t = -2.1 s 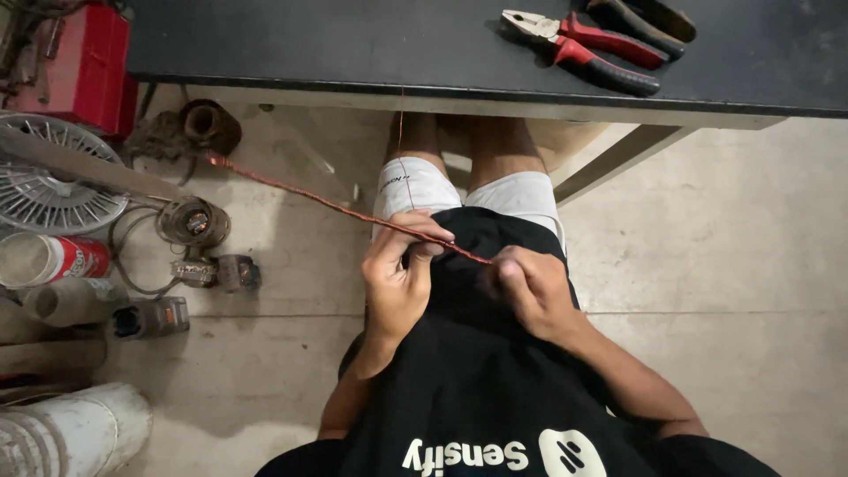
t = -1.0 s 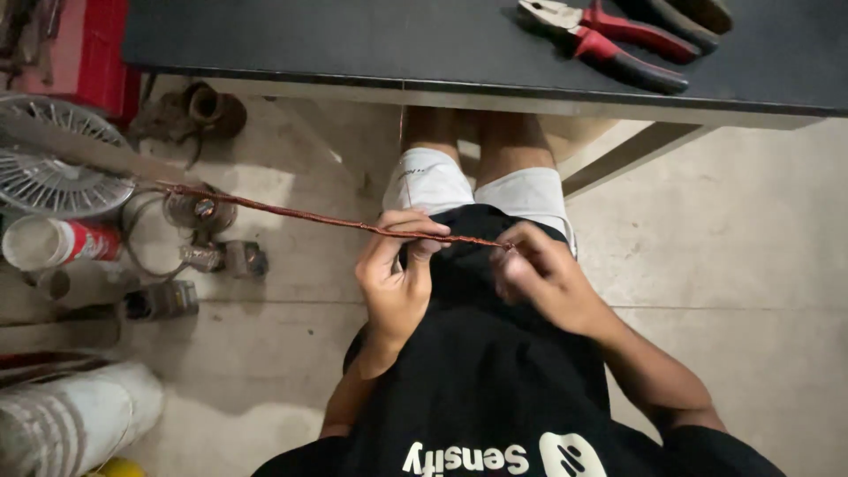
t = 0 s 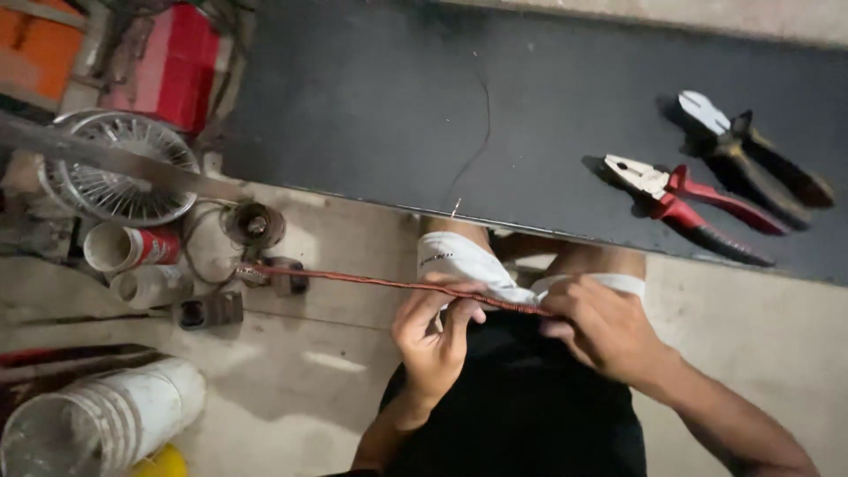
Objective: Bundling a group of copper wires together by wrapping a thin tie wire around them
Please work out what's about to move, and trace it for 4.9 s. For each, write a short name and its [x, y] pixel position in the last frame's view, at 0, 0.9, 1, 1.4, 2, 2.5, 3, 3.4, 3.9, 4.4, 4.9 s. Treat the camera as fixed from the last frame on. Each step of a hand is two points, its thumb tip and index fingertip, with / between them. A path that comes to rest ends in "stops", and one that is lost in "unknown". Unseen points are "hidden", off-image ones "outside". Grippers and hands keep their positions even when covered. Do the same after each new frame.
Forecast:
copper wire bundle: [404, 285] [501, 342] [525, 370] [536, 404] [436, 451] [414, 381] [418, 357] [415, 350] [417, 386] [404, 386] [672, 207]
thin copper tie wire: [454, 215] hidden hidden hidden [510, 285] [482, 269] [470, 263] [463, 261] [475, 258] [514, 238] [572, 230]
left hand: [476, 298]/[481, 287] [608, 356]/[607, 340] [639, 377]/[631, 362] [640, 406]/[635, 393] [572, 424]/[562, 418] [525, 379]/[517, 379] [498, 358]/[501, 356] [492, 345]/[492, 348] [505, 366]/[495, 358] [533, 366]/[538, 356] [571, 362]/[588, 350]
right hand: [542, 322]/[547, 303] [662, 338]/[662, 325] [686, 342]/[683, 331] [687, 364]/[688, 350] [632, 403]/[620, 392] [573, 376]/[581, 353] [578, 350]/[589, 390] [556, 365]/[558, 343] [554, 365]/[538, 341] [549, 362]/[536, 342] [591, 308]/[582, 307]

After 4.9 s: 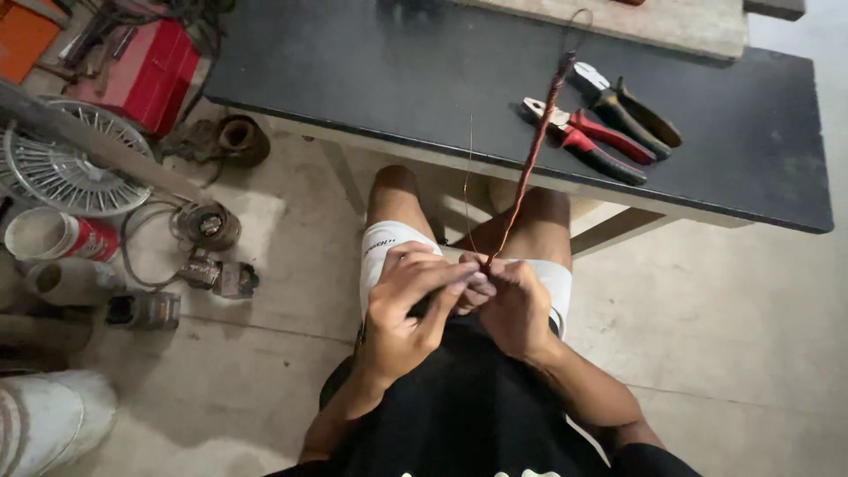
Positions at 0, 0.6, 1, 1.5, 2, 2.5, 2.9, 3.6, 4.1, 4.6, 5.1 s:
copper wire bundle: [526, 172] [533, 179] [438, 172] [490, 166] [481, 170] [444, 185] [375, 306] [374, 318] [367, 319] [364, 303] [360, 308]
thin copper tie wire: [466, 192] [471, 197] [436, 200] [453, 184] [451, 188] [445, 197] [444, 216] [447, 233] [444, 234] [436, 233] [431, 230]
left hand: [464, 279]/[473, 263] [461, 260]/[464, 241] [455, 256]/[464, 254] [483, 272]/[486, 266] [472, 273]/[478, 266] [465, 273]/[480, 269] [435, 299]/[419, 265] [444, 312]/[436, 308] [432, 300]/[425, 316] [426, 297]/[425, 294] [418, 297]/[418, 304]
right hand: [493, 272]/[485, 270] [500, 276]/[500, 294] [476, 290]/[456, 306] [468, 298]/[453, 307] [473, 299]/[455, 312] [468, 306]/[476, 280] [475, 300]/[473, 288] [471, 304]/[470, 298] [466, 305]/[467, 297] [456, 298]/[464, 309] [452, 299]/[450, 290]

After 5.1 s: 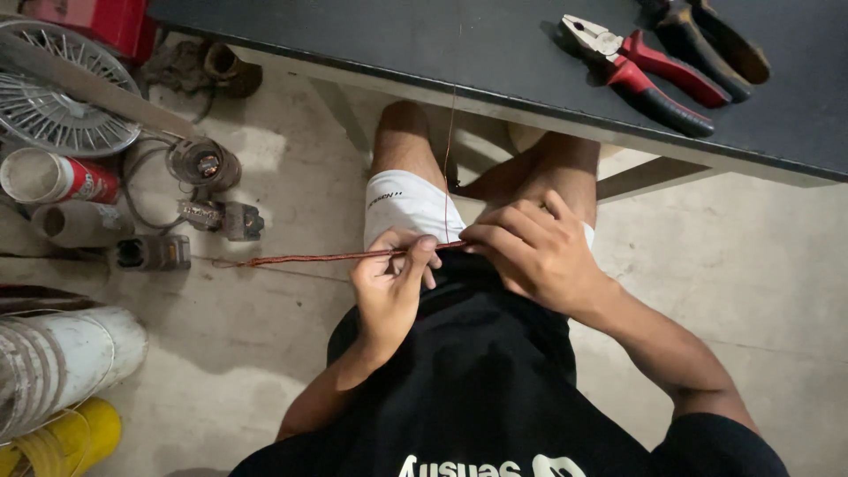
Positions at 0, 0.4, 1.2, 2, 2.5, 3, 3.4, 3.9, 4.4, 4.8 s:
copper wire bundle: [364, 254] [364, 255] [370, 246] [375, 231] [376, 217] [378, 216] [376, 212] [376, 197] [371, 191] [378, 189]
thin copper tie wire: [447, 162] [446, 161] [452, 157] [456, 150] [453, 148] [451, 146] [450, 144] [451, 137] stops
left hand: [430, 241]/[431, 248] [433, 237]/[430, 237] [443, 229]/[440, 228] [442, 216]/[440, 233] [441, 212]/[443, 218] [439, 206]/[439, 207] [440, 202]/[442, 209] [437, 190]/[437, 197] [440, 187]/[440, 200] [443, 184]/[444, 187]
right hand: [471, 245]/[469, 235] [468, 239]/[473, 235] [480, 224]/[472, 224] [469, 223]/[471, 221] [471, 227]/[467, 207] [462, 206]/[463, 205] [457, 211]/[458, 197] [459, 192]/[464, 191] [453, 194]/[454, 188] [461, 180]/[469, 187]

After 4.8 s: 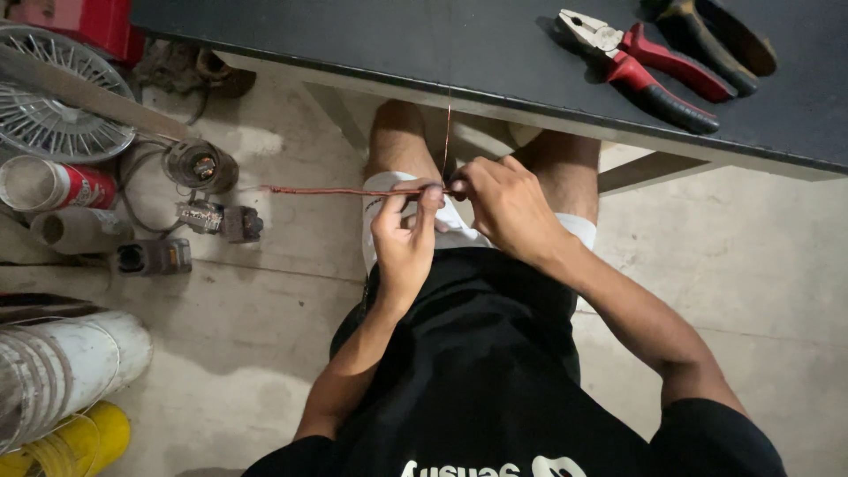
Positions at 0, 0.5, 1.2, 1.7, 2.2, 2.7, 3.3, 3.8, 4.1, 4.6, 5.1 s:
copper wire bundle: [371, 192] [369, 198] [374, 194] [373, 193] [372, 191] [375, 219] [376, 198] [378, 197] [372, 194] [371, 182] [370, 180]
thin copper tie wire: [448, 135] [438, 132] [440, 130] [443, 128] [440, 126] [449, 132] [448, 129] [447, 126] [446, 125] [440, 122] [443, 117]
left hand: [437, 185]/[438, 188] [428, 184]/[430, 200] [426, 177]/[429, 193] [429, 169]/[429, 193] [423, 162]/[426, 185] [437, 190]/[434, 196] [436, 184]/[435, 179] [435, 178]/[439, 189] [433, 167]/[436, 185] [428, 161]/[435, 169] [433, 163]/[439, 172]
right hand: [456, 181]/[463, 188] [452, 194]/[449, 185] [447, 186]/[452, 171] [453, 176]/[454, 175] [453, 173]/[456, 172] [455, 187]/[454, 182] [460, 178]/[470, 183] [463, 176]/[455, 167] [464, 167]/[453, 163] [449, 169]/[454, 161] [457, 162]/[452, 156]

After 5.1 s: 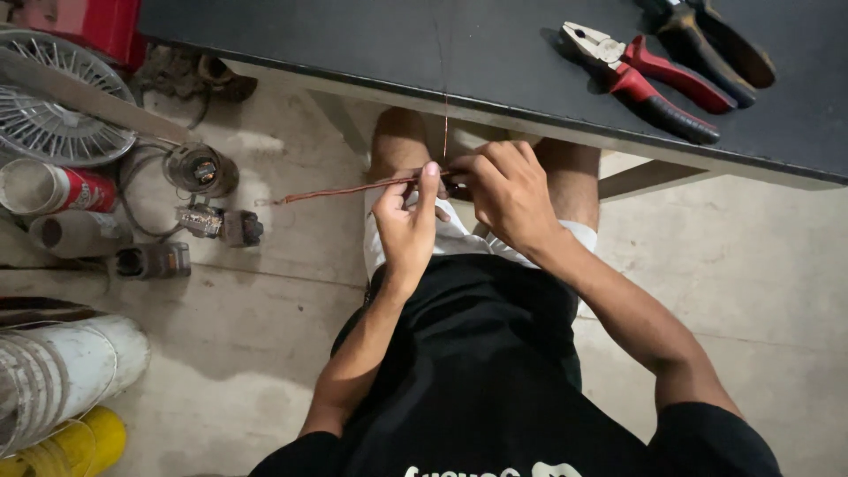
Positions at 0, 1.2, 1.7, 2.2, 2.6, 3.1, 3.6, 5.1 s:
copper wire bundle: [371, 186] [377, 173] [378, 164] [380, 158] [382, 160] [382, 161] [384, 135] [428, 28]
thin copper tie wire: [445, 125] [448, 116] [449, 112] [451, 110] [450, 107] [450, 105] [455, 103] [459, 41]
left hand: [434, 169]/[440, 178] [439, 159]/[440, 163] [438, 155]/[441, 157] [440, 147]/[445, 160] [443, 149]/[446, 162] [439, 149]/[444, 152] [449, 152]/[445, 138] [481, 95]/[487, 107]
right hand: [458, 169]/[453, 163] [458, 162]/[458, 157] [460, 154]/[474, 160] [459, 158]/[467, 154] [474, 144]/[480, 166] [475, 145]/[464, 145] [490, 152]/[492, 156] [495, 130]/[502, 170]

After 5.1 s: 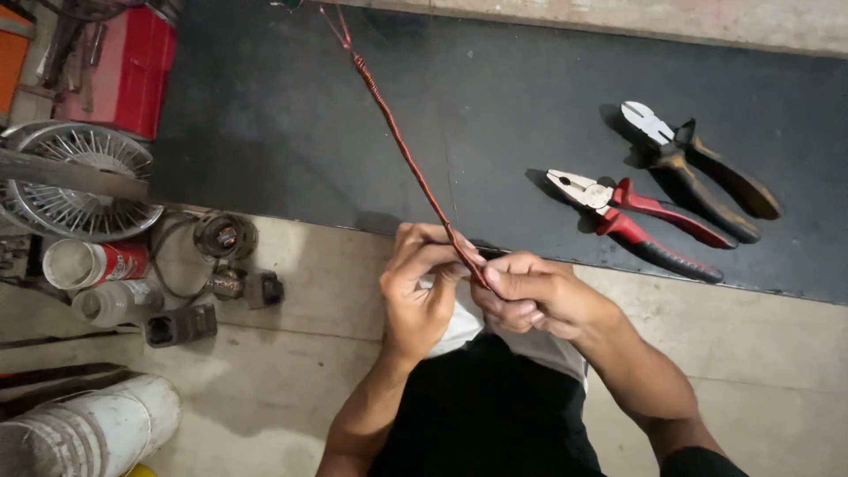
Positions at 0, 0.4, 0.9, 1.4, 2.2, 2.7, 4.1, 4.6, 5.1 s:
copper wire bundle: [417, 175] [378, 236] [368, 292] [375, 267] [390, 204] [373, 220] [359, 202] [354, 202] [363, 192]
thin copper tie wire: [450, 186] [461, 183] [454, 198] [450, 201] [445, 206] [424, 149] [405, 130] [410, 123] [416, 125]
left hand: [472, 256]/[480, 262] [479, 277]/[479, 266] [476, 287]/[471, 281] [462, 272]/[467, 265] [462, 259]/[465, 261] [461, 249]/[459, 245] [446, 236]/[441, 238] [443, 230]/[445, 231] [442, 226]/[448, 232]
right hand: [491, 267]/[500, 307] [494, 284]/[475, 279] [494, 287]/[479, 279] [488, 274]/[486, 271] [482, 273]/[475, 299] [475, 263]/[468, 252] [466, 247]/[458, 232] [461, 238]/[452, 244] [466, 242]/[457, 259]

